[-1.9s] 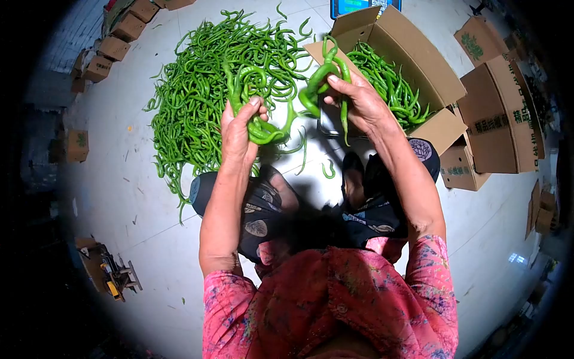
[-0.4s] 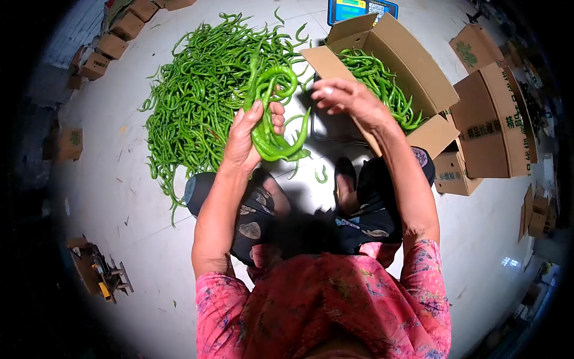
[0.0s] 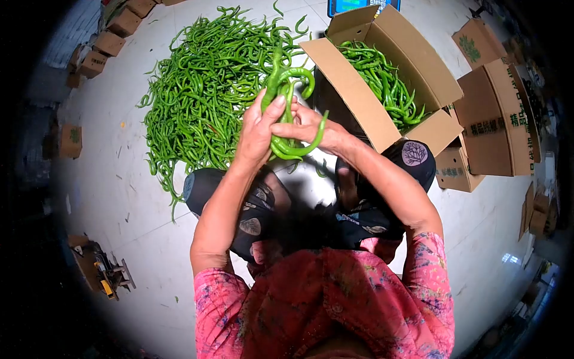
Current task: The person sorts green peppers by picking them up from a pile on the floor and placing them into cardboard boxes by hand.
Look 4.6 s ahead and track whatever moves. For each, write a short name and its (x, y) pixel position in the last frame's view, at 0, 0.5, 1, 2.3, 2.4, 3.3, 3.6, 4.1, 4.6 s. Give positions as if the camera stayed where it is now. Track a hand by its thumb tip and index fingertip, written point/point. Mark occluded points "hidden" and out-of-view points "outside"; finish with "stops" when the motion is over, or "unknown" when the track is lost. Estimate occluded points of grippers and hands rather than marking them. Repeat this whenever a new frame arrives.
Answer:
bunch of curly green peppers: (287, 108) (310, 108) (366, 62) (330, 85) (329, 93) (336, 89) (344, 87) (358, 91) (332, 101)
long wavy green pepper: hidden hidden (279, 114) (278, 94) (277, 91) hidden hidden hidden hidden
hooked green pepper: hidden hidden hidden (314, 59) (308, 71) (304, 62) (284, 57) (280, 78) (295, 57)
left hand: (280, 96)/(288, 91) (300, 106)/(304, 97) (286, 117)/(285, 112) (265, 78)/(273, 70) (262, 76)/(268, 69) (294, 58)/(291, 65) (288, 63)/(295, 63) (278, 71)/(281, 66) (294, 40)/(294, 36)
right hand: (272, 133)/(265, 112) (297, 117)/(287, 102) (346, 66)/(348, 68) (321, 89)/(313, 86) (318, 95)/(310, 93) (324, 86)/(312, 79) (337, 73)/(327, 67) (346, 73)/(338, 77) (338, 111)/(342, 103)

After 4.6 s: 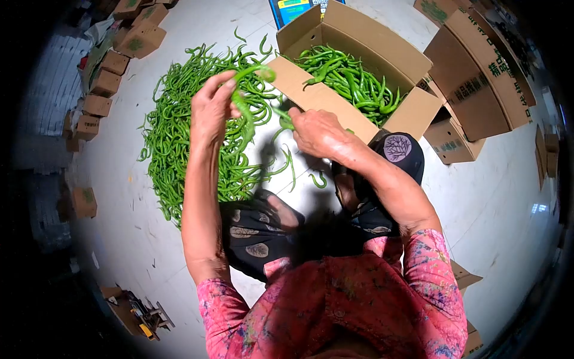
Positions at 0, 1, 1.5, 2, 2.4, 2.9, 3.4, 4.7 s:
bunch of curly green peppers: (291, 121) (294, 106) (322, 102) (296, 118) (324, 90) (292, 85) (283, 87) hidden
curved green pepper: hidden (261, 105) (255, 98) (284, 36) hidden hidden hidden hidden
left hand: (233, 81)/(235, 74) (253, 98)/(258, 98) (228, 96)/(231, 87) (260, 42)/(264, 24) (297, 121)/(297, 109) (285, 123)/(286, 120) (292, 109)/(296, 111) (260, 115)/(262, 116)
right hand: (299, 129)/(302, 119) (287, 91)/(277, 98) (316, 69)/(302, 74) (278, 116)/(272, 122) (319, 68)/(300, 67) (293, 84)/(279, 82) (289, 110)/(288, 97) (324, 102)/(323, 90)

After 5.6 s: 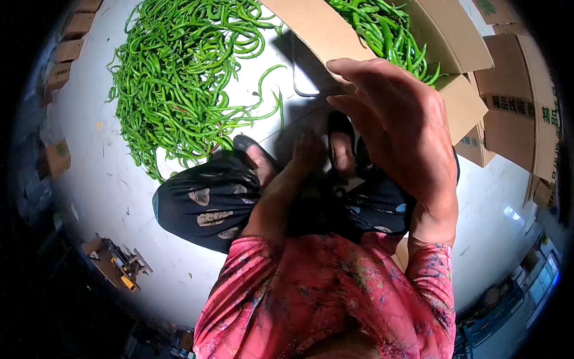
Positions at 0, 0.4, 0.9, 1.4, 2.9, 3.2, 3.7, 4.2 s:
handful of green peppers: hidden hidden hidden hidden (224, 97) (242, 90) (239, 116) (241, 115)
left hand: (318, 149)/(317, 144) (302, 128)/(302, 121) (270, 114)/(266, 108) (281, 104)/(275, 97) (223, 96)/(224, 64) (241, 103)/(248, 79) (241, 130)/(252, 113) (245, 133)/(253, 121)
right hand: (353, 104)/(344, 75) (350, 113)/(336, 85) (341, 115)/(333, 82) (341, 121)/(330, 85) (296, 307)/(290, 315) (265, 357)/outside outside outside

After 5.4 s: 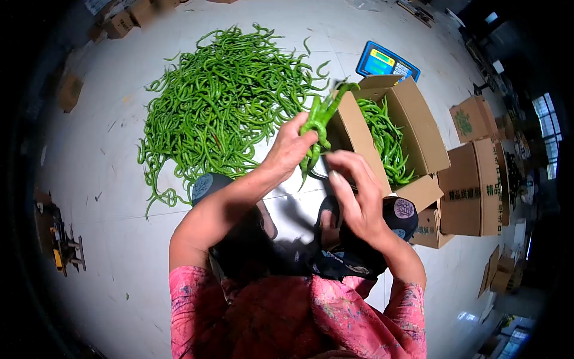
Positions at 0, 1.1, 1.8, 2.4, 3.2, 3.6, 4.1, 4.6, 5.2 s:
handful of green peppers: (317, 127) (373, 143) (368, 169) (399, 151) (382, 150) (411, 152) (424, 157) (409, 156) (411, 161)
long arched green pepper: hidden (326, 119) (330, 84) hidden hidden hidden hidden hidden hidden
long slender green pepper: hidden hidden hidden hidden (373, 115) (349, 96) (397, 116) hidden hidden
left hand: (319, 135)/(322, 122) (329, 116)/(335, 113) (328, 89)/(326, 83) (386, 127)/(385, 119) (371, 127)/(370, 124) (348, 96)/(349, 102) (392, 114)/(390, 117) (400, 144)/(392, 145) (386, 122)/(385, 124)
right hand: (336, 177)/(336, 160) (375, 138)/(370, 131) (366, 176)/(356, 157) (398, 149)/(396, 134) (384, 143)/(382, 132) (414, 145)/(414, 136) (436, 148)/(436, 138) (412, 145)/(409, 132) (420, 144)/(412, 135)

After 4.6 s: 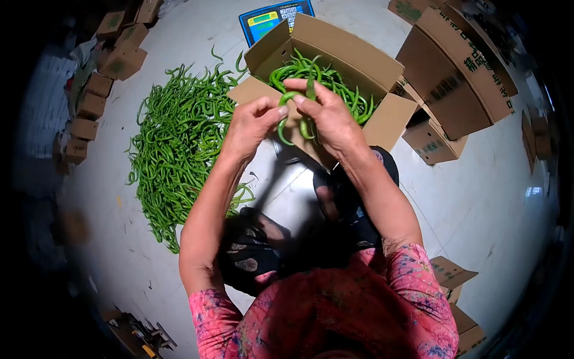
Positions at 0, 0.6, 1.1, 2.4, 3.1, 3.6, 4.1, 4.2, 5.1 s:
handful of green peppers: (305, 112) (314, 114) (292, 119) hidden hidden hidden hidden hidden hidden
large bunch of green peppers: hidden hidden hidden hidden hidden (209, 219) (198, 214) (196, 204) (207, 189)
left hand: (287, 107)/(283, 113) (272, 90)/(277, 90) (292, 135)/(296, 135) (189, 218)/(192, 219) (204, 222)/(200, 224) (206, 208)/(200, 216) (196, 213)/(190, 212) (196, 205)/(193, 204) (213, 185)/(197, 182)
right hand: (295, 99)/(287, 86) (307, 88)/(293, 86) (319, 80)/(308, 80) (255, 147)/(250, 144) (236, 179)/(237, 178) (237, 190)/(233, 185) (248, 192)/(240, 187) (249, 194)/(239, 189) (257, 201)/(240, 193)

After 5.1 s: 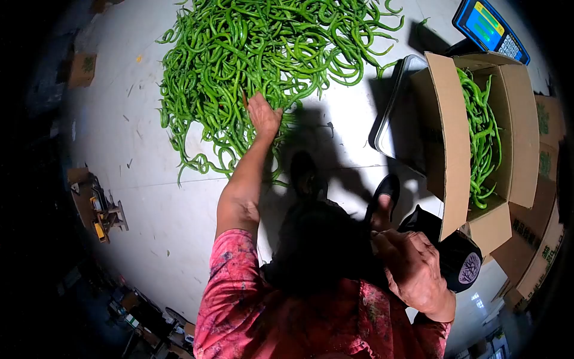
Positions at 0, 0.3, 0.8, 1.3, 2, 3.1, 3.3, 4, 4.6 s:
large bunch of green peppers: (267, 109) (272, 108) (278, 114) (243, 93) (422, 218) (405, 205) (408, 206) (410, 180) (401, 179)
long straight green pepper: hidden hidden hidden (273, 131) (413, 268) hidden hidden hidden hidden
thick hooked green pepper: hidden hidden hidden hidden (481, 171) (416, 197) (423, 198) (419, 229) (540, 192)
left hand: (278, 109)/(261, 94) (282, 105)/(263, 92) (281, 101)/(276, 95) (242, 80)/(246, 55) (436, 275)/(495, 56) (409, 221)/(444, 123) (423, 218)/(448, 139) (435, 182)/(435, 154) (424, 167)/(429, 146)
right hand: (390, 257)/(379, 236) (389, 257)/(383, 235) (391, 262)/(387, 242) (402, 265)/(401, 246) (410, 267)/(412, 245) (498, 261)/(504, 224) (460, 265)/(466, 227) (431, 260)/(445, 247) (543, 217)/(539, 202)

